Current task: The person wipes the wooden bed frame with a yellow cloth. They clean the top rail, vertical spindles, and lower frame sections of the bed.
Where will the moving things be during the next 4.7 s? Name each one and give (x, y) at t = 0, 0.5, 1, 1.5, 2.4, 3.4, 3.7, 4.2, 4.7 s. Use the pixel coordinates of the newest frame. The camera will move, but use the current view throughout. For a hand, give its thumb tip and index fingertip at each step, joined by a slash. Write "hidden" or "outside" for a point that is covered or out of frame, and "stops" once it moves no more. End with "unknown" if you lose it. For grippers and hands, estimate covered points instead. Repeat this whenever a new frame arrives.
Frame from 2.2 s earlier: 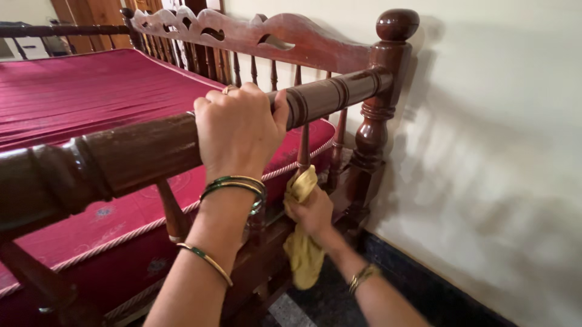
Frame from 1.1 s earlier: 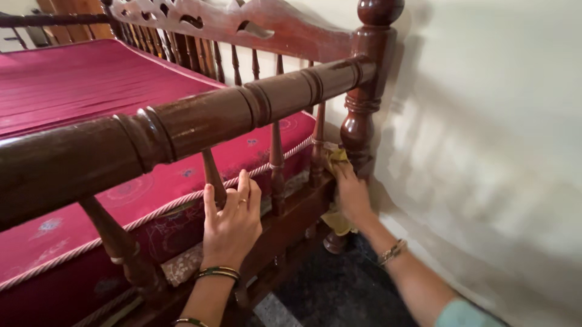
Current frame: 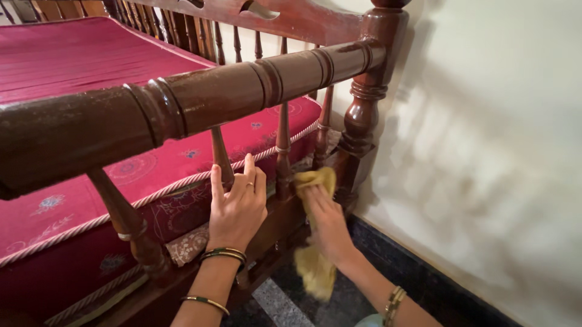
yellow cloth: (314, 236) (312, 235) (312, 242) (300, 213) (293, 271) (260, 242) (236, 307) (220, 308) outside
left hand: (250, 184)/(250, 171) (249, 187)/(249, 175) (248, 185)/(248, 175) (244, 214)/(254, 193) (230, 241)/(208, 225) (145, 270)/(119, 245) (150, 260)/(139, 238) (139, 266)/(142, 238) (144, 266)/(155, 245)
right hand: (317, 205)/(313, 183) (304, 203)/(291, 182) (309, 196)/(298, 176) (306, 207)/(300, 180) (266, 224)/(256, 205) (261, 238)/(249, 214) (245, 281)/(224, 252) (213, 289)/(196, 260) (217, 292)/(191, 271)

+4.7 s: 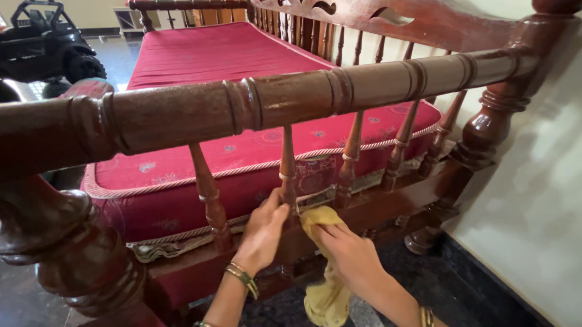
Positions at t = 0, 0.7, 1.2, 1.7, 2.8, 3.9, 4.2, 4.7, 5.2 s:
yellow cloth: (327, 277) (345, 243) (286, 277) (281, 263) (278, 292) (203, 326) (200, 319) (222, 316) (183, 311)
left hand: (287, 205)/(290, 193) (284, 199)/(279, 199) (218, 232)/(203, 222) (198, 225)/(192, 210) (193, 231)/(192, 219) (31, 252)/(32, 244) (26, 252)/(46, 249) (17, 260)/(51, 246) (22, 256)/(53, 250)
right hand: (325, 248)/(308, 225) (317, 242)/(311, 210) (297, 268)/(284, 242) (273, 259)/(257, 235) (263, 271)/(252, 234) (187, 301)/(173, 266) (198, 293)/(183, 269) (194, 290)/(181, 259) (184, 284)/(173, 260)

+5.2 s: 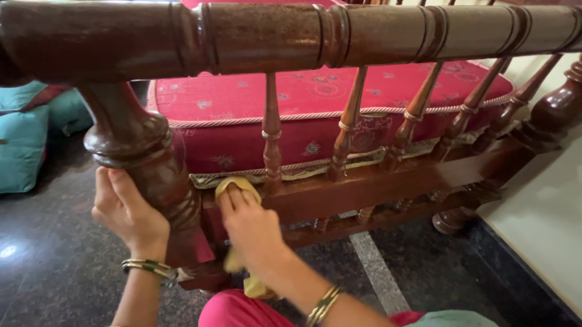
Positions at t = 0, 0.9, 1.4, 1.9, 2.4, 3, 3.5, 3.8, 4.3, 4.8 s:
yellow cloth: (238, 241) (100, 181) (126, 166) (112, 143) (128, 227) (164, 205) (151, 238) (164, 249) (165, 210) (162, 256)
left hand: (114, 168)/(131, 171) outside (110, 115)/(102, 69) (120, 132)/(92, 108) (101, 268)/(23, 254) (86, 158)/(99, 134) (151, 246)/(139, 233) (95, 264)/(86, 254) (101, 179)/(129, 163) (138, 241)/(115, 226)
right hand: (239, 218)/(230, 195) (105, 177)/(189, 121) (90, 137)/(85, 96) (115, 128)/(125, 97) (184, 223)/(216, 168) (139, 207)/(128, 156) (182, 242)/(185, 212) (190, 261)/(203, 188) (149, 217)/(161, 170) (187, 255)/(187, 221)

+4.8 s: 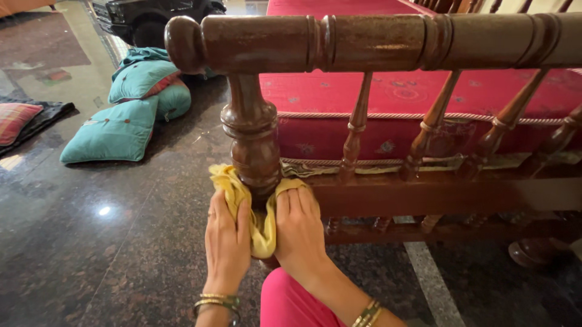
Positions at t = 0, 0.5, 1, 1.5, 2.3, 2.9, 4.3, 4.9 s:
yellow cloth: (256, 218) (237, 244) (256, 261) (357, 262) (376, 203) (342, 206) (540, 225) outside
left hand: (242, 202)/(226, 187) (224, 248)/(221, 236) (237, 248)/(233, 244) (336, 235)/(346, 230) (312, 172)/(315, 150) (325, 179)/(323, 151) (548, 186)/(569, 152) (555, 184)/(565, 155)
right hand: (275, 222)/(280, 194) (255, 237)/(249, 214) (290, 256)/(271, 242) (360, 276)/(352, 222) (377, 228)/(367, 222) (316, 228)/(305, 214) (557, 221)/outside outside

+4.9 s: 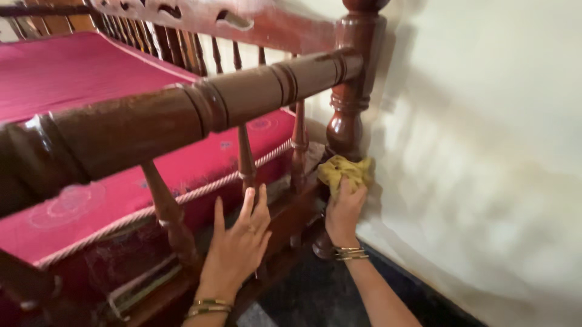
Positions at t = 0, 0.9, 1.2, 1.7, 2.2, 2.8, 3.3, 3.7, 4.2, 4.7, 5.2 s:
yellow cloth: (344, 173) (319, 275) (329, 233) (311, 244) (349, 297) (265, 171) (271, 202) (188, 243) (183, 229) (185, 279) outside
left hand: (269, 231)/(262, 201) (270, 223)/(263, 199) (272, 225)/(266, 199) (274, 222)/(269, 193) (259, 234)/(267, 208) (193, 207)/(164, 179) (192, 214)/(166, 186) (79, 274)/(38, 261) (27, 266)/(39, 243) (5, 272)/(7, 243) outside
right hand: (335, 195)/(342, 177) (332, 259)/(337, 242) (313, 232)/(315, 217) (312, 232)/(311, 223) (335, 233)/(330, 252) (224, 128)/(234, 121) (235, 209)/(255, 188) (149, 242)/(159, 219) (161, 187)/(165, 174) (192, 254)/(211, 226) outside

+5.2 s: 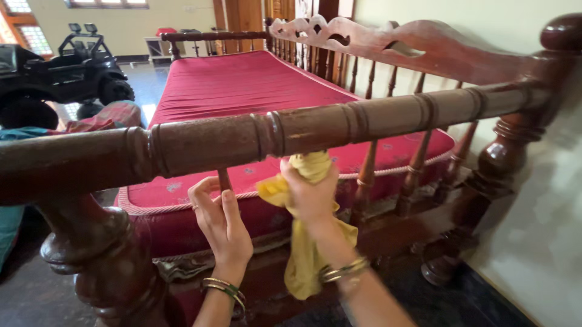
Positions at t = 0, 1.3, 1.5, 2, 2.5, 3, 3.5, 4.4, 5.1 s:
yellow cloth: (305, 223) (234, 234) (232, 237) (247, 240) (309, 321) outside outside outside outside
left hand: (225, 186)/(219, 175) (163, 218)/(194, 193) (156, 220)/(194, 190) (164, 209)/(195, 185) (179, 298)/(164, 268) (173, 321)/(162, 285) (180, 314)/(164, 292) outside outside/(151, 312)
right hand: (284, 151)/(287, 144) (191, 185)/(213, 161) (216, 209)/(211, 188) (245, 254)/(246, 231) (318, 317)/(306, 292) outside outside outside/(216, 322) outside

